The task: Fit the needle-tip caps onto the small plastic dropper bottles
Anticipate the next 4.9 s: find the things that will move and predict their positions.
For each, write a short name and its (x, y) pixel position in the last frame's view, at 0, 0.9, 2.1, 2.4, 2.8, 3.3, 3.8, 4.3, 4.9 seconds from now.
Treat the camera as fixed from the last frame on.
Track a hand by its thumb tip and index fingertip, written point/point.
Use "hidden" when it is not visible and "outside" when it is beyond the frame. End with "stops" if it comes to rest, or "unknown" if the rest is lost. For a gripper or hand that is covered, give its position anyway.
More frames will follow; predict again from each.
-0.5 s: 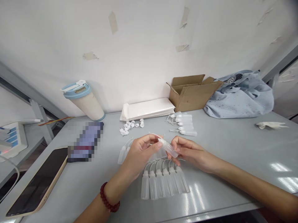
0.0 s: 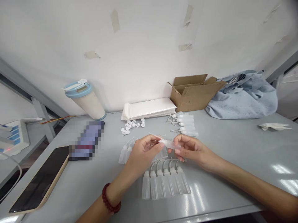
translucent plastic dropper bottle: (170, 145) (176, 147) (179, 150) (180, 152) (182, 152) (181, 152) (182, 155) (182, 141) (190, 124)
small white needle-tip cap: (162, 142) (166, 148) (169, 150) (169, 152) (172, 154) (171, 152) (173, 155) (173, 142) (182, 124)
left hand: (164, 143)/(165, 144) (167, 145)/(167, 159) (170, 153)/(172, 158) (171, 152)/(171, 164) (171, 157)/(171, 166) (171, 149)/(167, 167) (173, 154)/(169, 171) (161, 144)/(163, 149) (127, 131)/(128, 129)
right hand: (176, 149)/(176, 148) (177, 148)/(176, 146) (177, 150)/(173, 149) (178, 155)/(174, 149) (178, 153)/(177, 157) (180, 155)/(176, 150) (179, 157)/(175, 159) (181, 140)/(176, 145) (188, 125)/(185, 124)

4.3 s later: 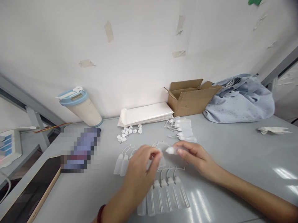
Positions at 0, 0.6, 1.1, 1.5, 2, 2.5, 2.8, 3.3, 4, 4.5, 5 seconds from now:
translucent plastic dropper bottle: (179, 150) (187, 130) (187, 132) stops
translucent plastic dropper bottle: (162, 159) (162, 159) (162, 159) (161, 157) (164, 155) (166, 150) (169, 152) (169, 160) (170, 161) stops
small white needle-tip cap: (169, 151) (179, 130) (179, 133) stops
small white needle-tip cap: hidden hidden (126, 140) (127, 141) (127, 143) (129, 139) (139, 137) (156, 150) (161, 158) (162, 157) (164, 161)
left hand: (158, 153)/(159, 158) (123, 139)/(125, 136) (123, 140)/(128, 137) (125, 142)/(129, 140) (127, 142)/(130, 142) (131, 139)/(132, 141) (140, 137)/(140, 139) (158, 150)/(160, 151) (163, 158)/(165, 162) (163, 159)/(166, 158) (164, 157)/(159, 172)
right hand: (177, 149)/(173, 153) (185, 131)/(182, 129) (182, 143)/(176, 142) (170, 161)/(160, 158) (168, 162)/(161, 161) (170, 159)/(164, 157) (172, 160)/(166, 158) (174, 171)/(170, 170) (176, 164)/(173, 169) (175, 160)/(172, 164) (174, 164)/(171, 164)

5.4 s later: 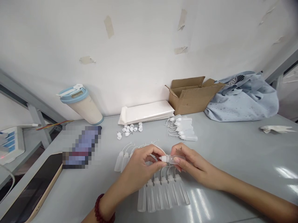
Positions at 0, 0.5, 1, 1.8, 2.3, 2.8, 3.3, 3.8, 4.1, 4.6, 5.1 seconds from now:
translucent plastic dropper bottle: (173, 160) (174, 160) (174, 159) (173, 158) (174, 156) (176, 157) (176, 158) (175, 158) (176, 158) (177, 143) (181, 112)
small white needle-tip cap: (163, 159) (163, 158) (165, 159) (164, 156) (164, 156) (166, 159) (166, 160) (168, 161) (167, 161) (169, 144) (175, 113)
left hand: (166, 163)/(166, 160) (168, 161)/(167, 163) (168, 159)/(167, 168) (166, 155)/(161, 171) (166, 155)/(165, 170) (167, 161)/(159, 176) (168, 159)/(167, 176) (169, 164)/(171, 168) (170, 160)/(164, 181) (156, 150)/(159, 154) (118, 136)/(121, 134)
right hand: (175, 158)/(173, 161) (175, 158)/(174, 161) (175, 157)/(174, 160) (175, 157)/(172, 158) (175, 158)/(170, 154) (177, 155)/(172, 157) (178, 158)/(172, 158) (177, 150)/(174, 161) (178, 155)/(171, 157) (181, 139)/(175, 141) (181, 112)/(179, 111)

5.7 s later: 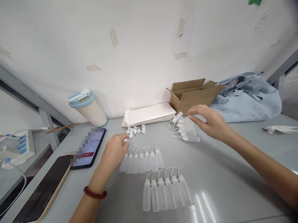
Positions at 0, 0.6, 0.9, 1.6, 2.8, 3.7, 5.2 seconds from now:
translucent plastic dropper bottle: (186, 191) (189, 188) (192, 178) (174, 162) (179, 159) stops
small white needle-tip cap: (126, 140) (158, 149) (160, 149) (163, 150) (168, 158) stops
left hand: (125, 141)/(129, 137) (158, 150)/(163, 148) (160, 151)/(162, 148) (164, 150)/(163, 148) (168, 152)/(171, 169) (169, 154)/(168, 167) (171, 163)/(172, 166)
right hand: (190, 118)/(186, 117) (198, 197)/(189, 202) (196, 185)/(196, 194) (178, 170)/(180, 177) (178, 151)/(180, 159) (175, 167)/(175, 158) (180, 159)/(170, 157)

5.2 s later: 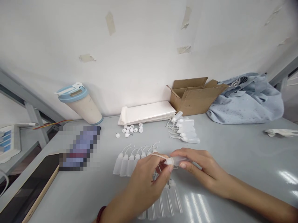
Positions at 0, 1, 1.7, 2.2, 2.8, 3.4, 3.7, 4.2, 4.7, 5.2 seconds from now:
translucent plastic dropper bottle: (179, 161) (178, 162) (176, 163) (177, 154) (190, 122) stops
translucent plastic dropper bottle: (176, 198) (176, 198) (176, 198) (176, 198) (176, 198) (176, 198) (176, 198) (175, 194) (180, 172) (175, 177)
small white needle-tip cap: (168, 162) (169, 165) (167, 165) (168, 154) (181, 125) stops
small white needle-tip cap: (118, 135) (118, 135) (118, 135) (118, 135) (119, 136) (121, 138) (123, 138) (141, 144) (155, 154) (164, 162)
left hand: (170, 167)/(171, 170) (171, 169)/(172, 173) (170, 166)/(163, 188) (141, 145)/(143, 149) (119, 137)/(121, 135) (121, 139)/(123, 138) (123, 139)/(124, 139) (141, 146)/(142, 147) (155, 155)/(157, 155) (165, 161)/(167, 162)
right hand: (179, 163)/(169, 160) (178, 157)/(174, 167) (176, 160)/(177, 171) (179, 152)/(177, 161) (192, 123)/(187, 119) (194, 122)/(184, 117) (193, 128)/(186, 124) (188, 218)/(181, 218) (181, 184)/(186, 191) (187, 193)/(183, 202)

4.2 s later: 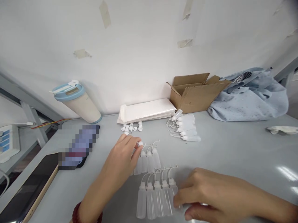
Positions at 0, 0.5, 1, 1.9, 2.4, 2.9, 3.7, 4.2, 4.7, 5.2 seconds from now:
translucent plastic dropper bottle: (175, 193) (180, 171) (175, 176) (180, 167) (178, 159) (176, 157) stops
small white needle-tip cap: (140, 144) (155, 154) (164, 162) (165, 160) (165, 159) (164, 157) (165, 160) (164, 161) (167, 164) (164, 160)
left hand: (140, 145)/(142, 146) (155, 155)/(156, 154) (165, 161)/(167, 161) (166, 162)/(170, 159) (167, 162)/(168, 159) (167, 158)/(167, 160) (169, 162)/(173, 166) (173, 166)/(173, 162) (172, 166)/(174, 173) (168, 161)/(168, 164)
right hand: (188, 218)/(181, 217) (181, 183)/(186, 190) (187, 193)/(183, 203) (186, 166)/(190, 172) (181, 158)/(184, 161) (179, 153)/(174, 159) (178, 152)/(175, 162) (178, 152)/(176, 163) (178, 153)/(177, 163) (175, 159)/(174, 161)

